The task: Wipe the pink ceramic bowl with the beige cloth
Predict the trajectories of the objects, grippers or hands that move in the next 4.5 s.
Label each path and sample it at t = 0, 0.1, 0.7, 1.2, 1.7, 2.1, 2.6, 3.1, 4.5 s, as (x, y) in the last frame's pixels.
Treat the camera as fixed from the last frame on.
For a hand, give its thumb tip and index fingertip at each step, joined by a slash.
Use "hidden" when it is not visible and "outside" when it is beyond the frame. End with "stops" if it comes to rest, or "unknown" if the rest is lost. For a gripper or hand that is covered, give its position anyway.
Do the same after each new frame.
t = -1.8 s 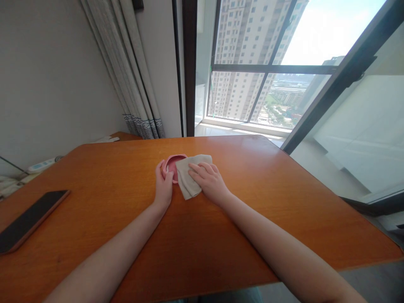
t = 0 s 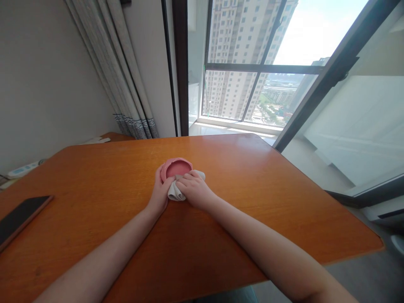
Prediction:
left hand: (175, 176)/(168, 164) (173, 176)/(167, 163) (172, 175)/(164, 162) (175, 176)/(163, 162) (173, 176)/(158, 162) (170, 173)/(160, 159) (165, 173)/(157, 161) (171, 176)/(161, 160) (169, 174)/(161, 163)

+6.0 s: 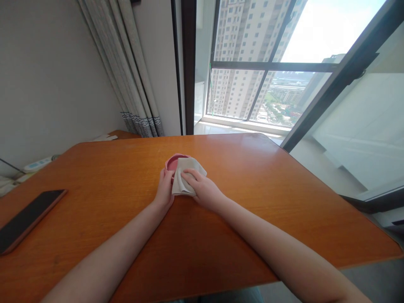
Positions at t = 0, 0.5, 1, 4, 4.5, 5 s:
pink ceramic bowl: (177, 166) (185, 167) (183, 165) (182, 171) (183, 173) (192, 173)
beige cloth: (187, 176) (199, 171) (188, 181) (194, 181) (202, 170) (209, 161)
left hand: (176, 171)/(175, 169) (183, 168)/(187, 164) (181, 169)/(184, 170) (177, 166)/(182, 164) (173, 166)/(177, 163) (183, 168)/(188, 162)
right hand: (192, 191)/(181, 174) (194, 183)/(192, 179) (185, 197)/(176, 181) (191, 186)/(188, 177) unknown

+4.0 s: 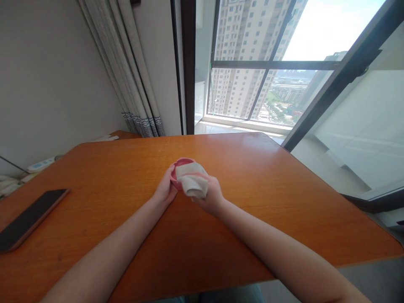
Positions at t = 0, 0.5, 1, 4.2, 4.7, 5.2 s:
pink ceramic bowl: (182, 170) (182, 173) (192, 172) (189, 176) (188, 173) (185, 172)
beige cloth: (193, 180) (202, 169) (209, 160) (204, 164) (207, 165) (206, 167)

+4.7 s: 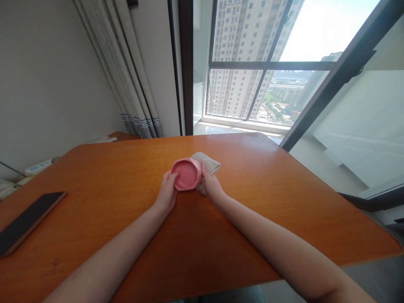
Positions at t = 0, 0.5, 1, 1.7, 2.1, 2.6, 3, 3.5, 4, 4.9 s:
pink ceramic bowl: (187, 174) (183, 174) (181, 171) (188, 174) (180, 170) (183, 173) (187, 178) (185, 176) (180, 171) (239, 156)
beige cloth: (206, 166) (205, 168) (203, 169) (209, 163) (204, 169) (204, 169) (205, 167) (204, 169) (199, 176) (196, 176)
left hand: (180, 172)/(179, 168) (175, 171)/(177, 168) (174, 169)/(174, 165) (182, 172)/(183, 168) (174, 169)/(177, 166) (172, 168)/(174, 164) (180, 172)/(181, 169) (176, 170)/(177, 166) (167, 167)/(169, 163) (196, 192)/(199, 187)
right hand: (201, 165)/(197, 162) (197, 168)/(195, 163) (195, 170)/(193, 162) (204, 164)/(199, 158) (197, 168)/(193, 161) (199, 166)/(194, 162) (203, 163)/(196, 163) (201, 164)/(195, 161) (205, 163)/(205, 170) (249, 152)/(246, 150)

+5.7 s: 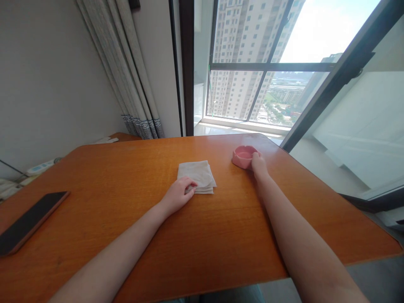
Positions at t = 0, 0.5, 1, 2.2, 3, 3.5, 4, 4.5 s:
beige cloth: (196, 177) (196, 177) (196, 177) (183, 174) (189, 178) (186, 181) (191, 177) (189, 176)
left hand: (195, 190)/(198, 188) (195, 190)/(198, 188) (194, 190)/(198, 189) (183, 180)/(186, 175) (165, 171)/(164, 169) (160, 167)/(159, 165) (191, 190)/(194, 176) (171, 173)/(166, 165)
right hand: (254, 154)/(251, 152) (257, 156)/(253, 154) (256, 156)/(252, 156) (195, 179)/(199, 181) (213, 175)/(207, 176) (212, 176)/(206, 177) (197, 178)/(199, 167) (202, 174)/(212, 165)

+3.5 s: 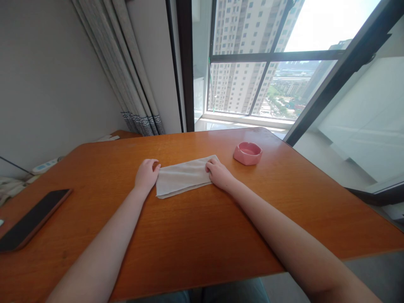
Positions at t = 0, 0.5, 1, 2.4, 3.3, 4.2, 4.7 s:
beige cloth: (186, 177) (191, 173) (189, 172) (180, 170) (182, 174) (260, 185) (265, 183)
left hand: (159, 163)/(159, 162) (191, 185)/(194, 172) (170, 169)/(165, 161) (184, 178)/(189, 175) (169, 163)/(177, 163) (182, 175)/(185, 172) (189, 185)/(186, 189)
right hand: (212, 172)/(206, 173) (197, 174)/(199, 163) (202, 170)/(212, 161) (196, 176)/(198, 171) (190, 179)/(193, 181) (254, 174)/(248, 178) (186, 182)/(189, 184)

